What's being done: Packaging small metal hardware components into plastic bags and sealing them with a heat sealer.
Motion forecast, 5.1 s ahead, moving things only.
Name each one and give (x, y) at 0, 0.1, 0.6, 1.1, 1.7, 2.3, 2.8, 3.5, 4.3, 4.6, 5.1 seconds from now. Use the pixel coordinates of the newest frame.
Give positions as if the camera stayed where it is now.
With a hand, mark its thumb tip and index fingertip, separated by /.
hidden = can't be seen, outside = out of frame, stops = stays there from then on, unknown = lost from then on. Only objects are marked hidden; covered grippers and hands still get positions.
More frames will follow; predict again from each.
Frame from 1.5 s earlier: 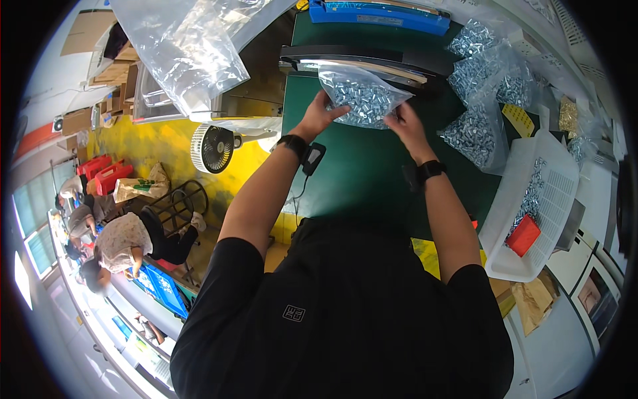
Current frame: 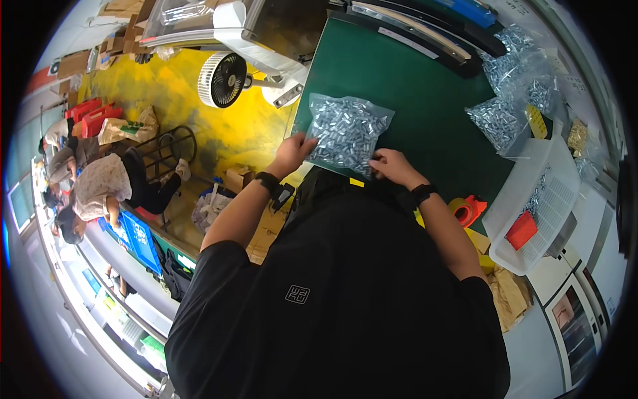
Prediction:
clear bag of silver hardware: (499, 123) (499, 123) (499, 123) (499, 123) (496, 124) (482, 131) (408, 87) (411, 88) (408, 84) (404, 85) (400, 89)
left hand: (318, 142)/(306, 148) (303, 146)/(293, 150) (363, 146)/(366, 116) (360, 140)/(367, 121) (356, 153)/(352, 152) (329, 161)/(326, 160) (383, 108)/(382, 104) (383, 69)/(383, 59) (386, 83)/(389, 68) (381, 77)/(384, 72) (365, 68)/(367, 73)
right hand: (375, 157)/(376, 160) (384, 160)/(384, 163) (415, 162)/(412, 161) (461, 153)/(459, 149) (510, 124)/(515, 137) (506, 125)/(510, 142) (430, 94)/(435, 110) (446, 100)/(440, 97) (434, 95)/(434, 80) (432, 91)/(432, 82) (448, 94)/(441, 91)

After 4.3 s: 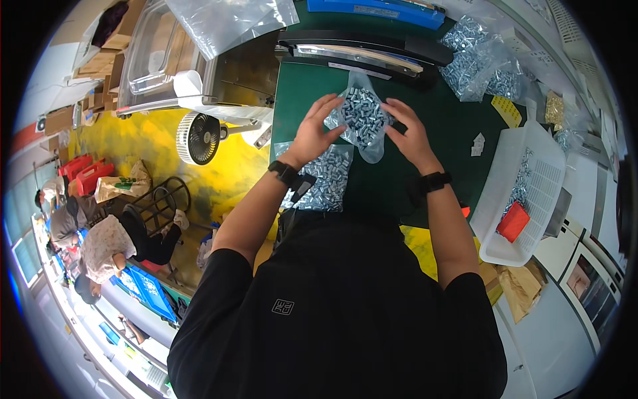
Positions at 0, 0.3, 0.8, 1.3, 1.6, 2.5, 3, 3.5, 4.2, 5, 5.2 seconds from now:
clear bag of silver hardware: (363, 115) (360, 116) (358, 119) (361, 116) (355, 115) (357, 95) (360, 87) stops
black heat sealer arm: (367, 41) (367, 41) (367, 41) (367, 41) (367, 41) (367, 41) (367, 41) (373, 43) (368, 47) (368, 56) (370, 55)
left hand: (340, 120)/(341, 104) (336, 113)/(338, 107) (320, 107)/(324, 111) (318, 106)/(317, 113) (317, 90)/(319, 102) (323, 65)/(326, 69) (321, 50)/(318, 57) (316, 46)/(312, 56) (368, 30)/(362, 29) (366, 34)/(356, 37) (366, 34)/(356, 37)
right hand: (390, 120)/(386, 105) (388, 116)/(387, 106) (407, 111)/(399, 110) (416, 112)/(406, 117) (398, 99)/(393, 108) (408, 83)/(405, 83) (407, 63)/(410, 60) (409, 61)/(412, 59) (414, 73)/(415, 62) (376, 107)/(387, 94) (365, 108)/(383, 89)

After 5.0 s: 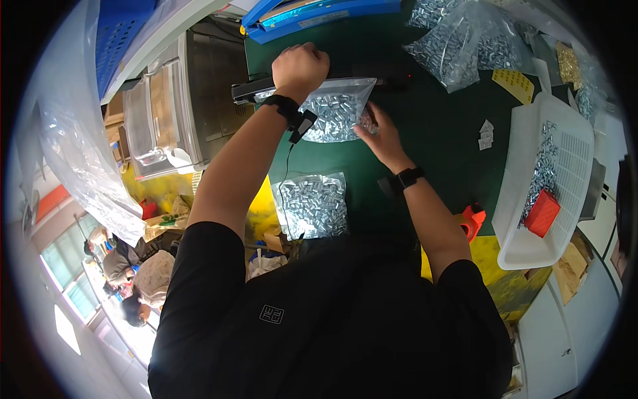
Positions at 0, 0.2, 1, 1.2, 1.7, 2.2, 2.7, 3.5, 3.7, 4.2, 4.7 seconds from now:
black heat sealer arm: (324, 79) (325, 77) (327, 75) (316, 68) stops
left hand: (318, 52)/(313, 56) (318, 52)/(312, 57) (318, 49)/(313, 53) (308, 43)/(304, 41) (297, 161)/(299, 157) (303, 177)/(306, 174) (311, 169)/(314, 165) unknown
right hand: (358, 124)/(369, 104) (346, 129)/(362, 100) (346, 129)/(364, 98) (369, 139)/(377, 119) (392, 165)/(393, 158) (379, 159)/(380, 152) (404, 115)/(403, 110) (383, 68)/(387, 65) (382, 68)/(386, 65) (375, 71)/(379, 69) (370, 76)/(375, 75)

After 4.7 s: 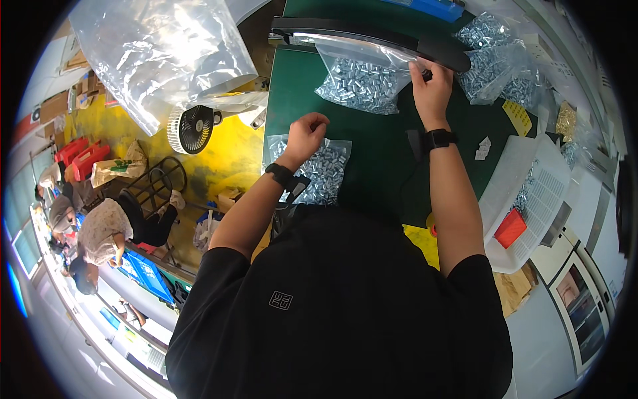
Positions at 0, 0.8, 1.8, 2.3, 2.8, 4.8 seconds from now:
clear bag of silver hardware: (363, 80) (362, 79) (360, 97) (371, 128) (383, 180) (381, 183)
left hand: (323, 124)/(326, 122) (323, 40)/(325, 39) (361, 110)/(333, 92) (365, 133)/(340, 124) (368, 178)/(353, 183) (312, 169)/(311, 172)
right hand: (413, 63)/(417, 63) (415, 73)/(422, 64) (378, 103)/(389, 100) (392, 124)/(399, 132) (407, 177)/(410, 187) (487, 62)/(498, 64)

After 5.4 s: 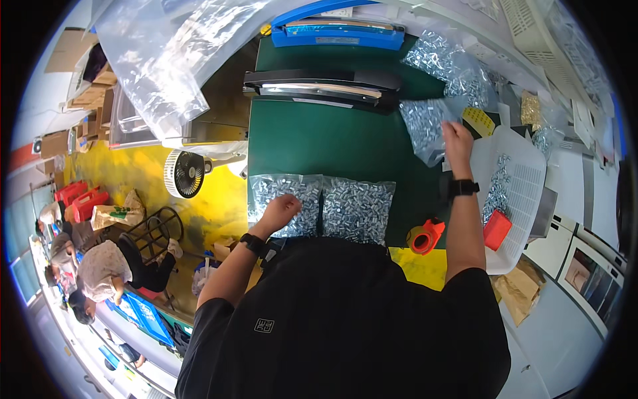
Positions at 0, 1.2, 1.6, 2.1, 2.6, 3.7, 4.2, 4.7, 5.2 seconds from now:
clear bag of silver hardware: (430, 127) (342, 144) (335, 140) (328, 136) (325, 134) (328, 139) (326, 135) (326, 134) (326, 118)
left hand: (299, 204)/(297, 207) (346, 147)/(323, 120) (299, 143)/(296, 121) (294, 131)/(297, 124) (296, 136)/(296, 123) (289, 121)/(296, 128) (285, 117)/(287, 124) (290, 115)/(295, 122) (288, 95)/(290, 97)
right hand: (444, 122)/(446, 133) (367, 151)/(369, 144) (376, 140)/(370, 133) (369, 130)/(362, 129) (362, 140)/(358, 129) (374, 124)/(364, 130) (372, 121)/(365, 130) (367, 119)/(363, 129) (371, 103)/(370, 102)

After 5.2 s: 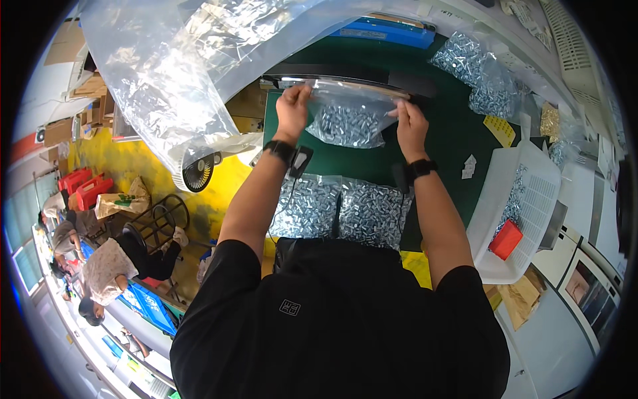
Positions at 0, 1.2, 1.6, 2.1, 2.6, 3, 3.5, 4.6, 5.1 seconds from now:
left hand: (308, 89)/(310, 91) (307, 77)/(302, 85) (306, 57)/(304, 60) (348, 57)/(340, 59) (346, 58)/(336, 61) (344, 57)/(333, 60) (345, 56)/(334, 59) (298, 153)/(300, 150) (286, 168)/(289, 166)
right hand: (398, 104)/(395, 103) (403, 91)/(408, 82) (408, 97)/(406, 84) (415, 106)/(410, 79) (417, 150)/(418, 137) (399, 176)/(401, 162) (394, 180)/(396, 167) (404, 157)/(408, 145) (403, 91)/(408, 86)

